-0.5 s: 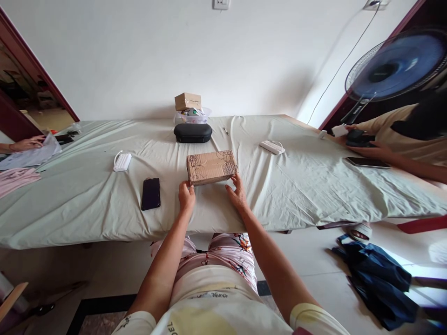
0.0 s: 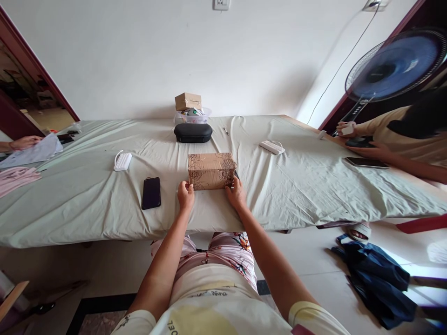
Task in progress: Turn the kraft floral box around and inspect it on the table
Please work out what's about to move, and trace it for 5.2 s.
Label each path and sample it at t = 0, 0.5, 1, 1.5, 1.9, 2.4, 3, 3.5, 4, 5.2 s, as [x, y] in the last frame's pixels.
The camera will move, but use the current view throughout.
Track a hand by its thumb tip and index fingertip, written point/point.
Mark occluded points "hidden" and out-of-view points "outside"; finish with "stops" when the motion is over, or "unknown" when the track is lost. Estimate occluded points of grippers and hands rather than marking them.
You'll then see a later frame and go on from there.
left hand: [189, 185]/[190, 184] [204, 188]/[188, 175] [204, 188]/[184, 175] [199, 186]/[180, 174] [195, 187]/[181, 175] [188, 189]/[187, 180] [190, 187]/[186, 179] [194, 188]/[179, 177] [205, 187]/[195, 175] [198, 189]/[199, 191]
right hand: [227, 187]/[230, 175] [220, 186]/[235, 171] [218, 185]/[234, 171] [225, 185]/[227, 173] [228, 186]/[228, 176] [231, 186]/[230, 179] [228, 187]/[229, 174] [222, 191]/[224, 192] [215, 198]/[210, 197] [221, 191]/[221, 192]

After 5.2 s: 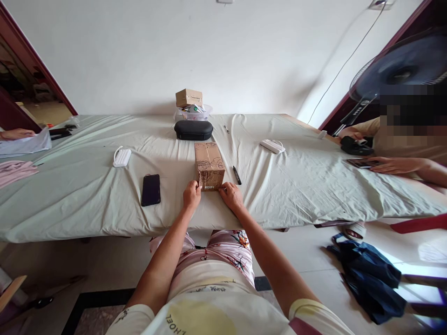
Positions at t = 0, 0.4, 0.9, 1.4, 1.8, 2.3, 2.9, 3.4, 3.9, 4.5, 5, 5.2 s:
left hand: [198, 187]/[199, 189] [203, 188]/[201, 190] [198, 185]/[193, 177] [197, 186]/[192, 176] [201, 184]/[198, 173] [197, 182]/[194, 177] [200, 183]/[197, 181] [202, 185]/[199, 184] [202, 185]/[201, 187] [202, 185]/[203, 188] [202, 187]/[203, 192] [202, 188]/[203, 193]
right hand: [221, 189]/[221, 190] [227, 184]/[227, 183] [229, 183]/[229, 178] [221, 190]/[222, 188] [222, 189]/[221, 190] [230, 180]/[232, 182] [219, 189]/[220, 189] [220, 188]/[222, 189] [222, 187]/[223, 188] [223, 187]/[223, 187] stops

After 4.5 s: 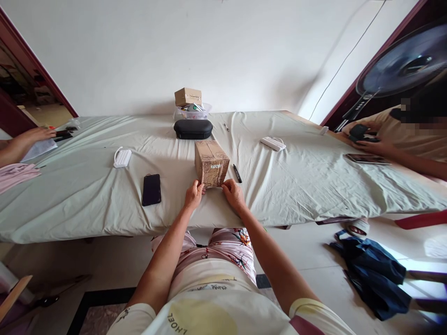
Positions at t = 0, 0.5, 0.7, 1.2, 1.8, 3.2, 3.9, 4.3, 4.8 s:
left hand: [202, 184]/[203, 187] [202, 186]/[204, 190] [203, 187]/[204, 192] [207, 190]/[206, 196] [200, 182]/[193, 175] [204, 190]/[196, 183] [198, 189]/[196, 186] [192, 187]/[187, 175] [211, 187]/[207, 176]
right hand: [223, 186]/[224, 186] [224, 186]/[224, 184] [223, 185]/[226, 184] [224, 183]/[227, 180] [231, 181]/[230, 176] [217, 189]/[224, 187] [223, 186]/[225, 187] [216, 191]/[217, 193] [219, 189]/[218, 177]

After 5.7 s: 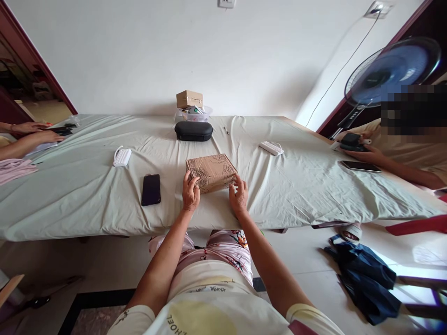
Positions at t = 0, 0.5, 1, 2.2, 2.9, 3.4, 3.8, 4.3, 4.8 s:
left hand: [194, 185]/[198, 178] [191, 188]/[185, 177] [202, 187]/[189, 177] [191, 184]/[188, 180] [196, 183]/[188, 174] [204, 186]/[205, 176] [206, 189]/[213, 179] [207, 189]/[214, 181] [199, 189]/[199, 179]
right hand: [231, 184]/[234, 174] [227, 189]/[227, 183] [221, 187]/[231, 176] [226, 188]/[230, 177] [235, 186]/[239, 177] [230, 188]/[234, 176] [229, 187]/[232, 176] [216, 190]/[215, 178] [247, 210]/[245, 202]

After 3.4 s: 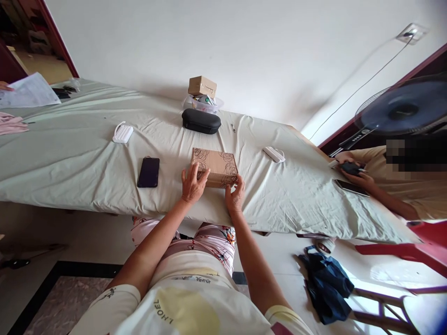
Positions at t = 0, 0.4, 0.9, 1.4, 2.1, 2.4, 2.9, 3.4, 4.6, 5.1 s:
left hand: [203, 179]/[207, 169] [206, 182]/[214, 173] [206, 183]/[215, 176] [199, 181]/[200, 170] [145, 210]/[149, 207] [143, 215]/[149, 210] [113, 212]/[120, 207] [124, 211]/[131, 208] [135, 214]/[140, 212] [137, 217]/[142, 214]
right hand: [229, 185]/[236, 174] [228, 185]/[233, 174] [215, 184]/[216, 173] [241, 209]/[240, 202] [239, 208]/[236, 203] stops

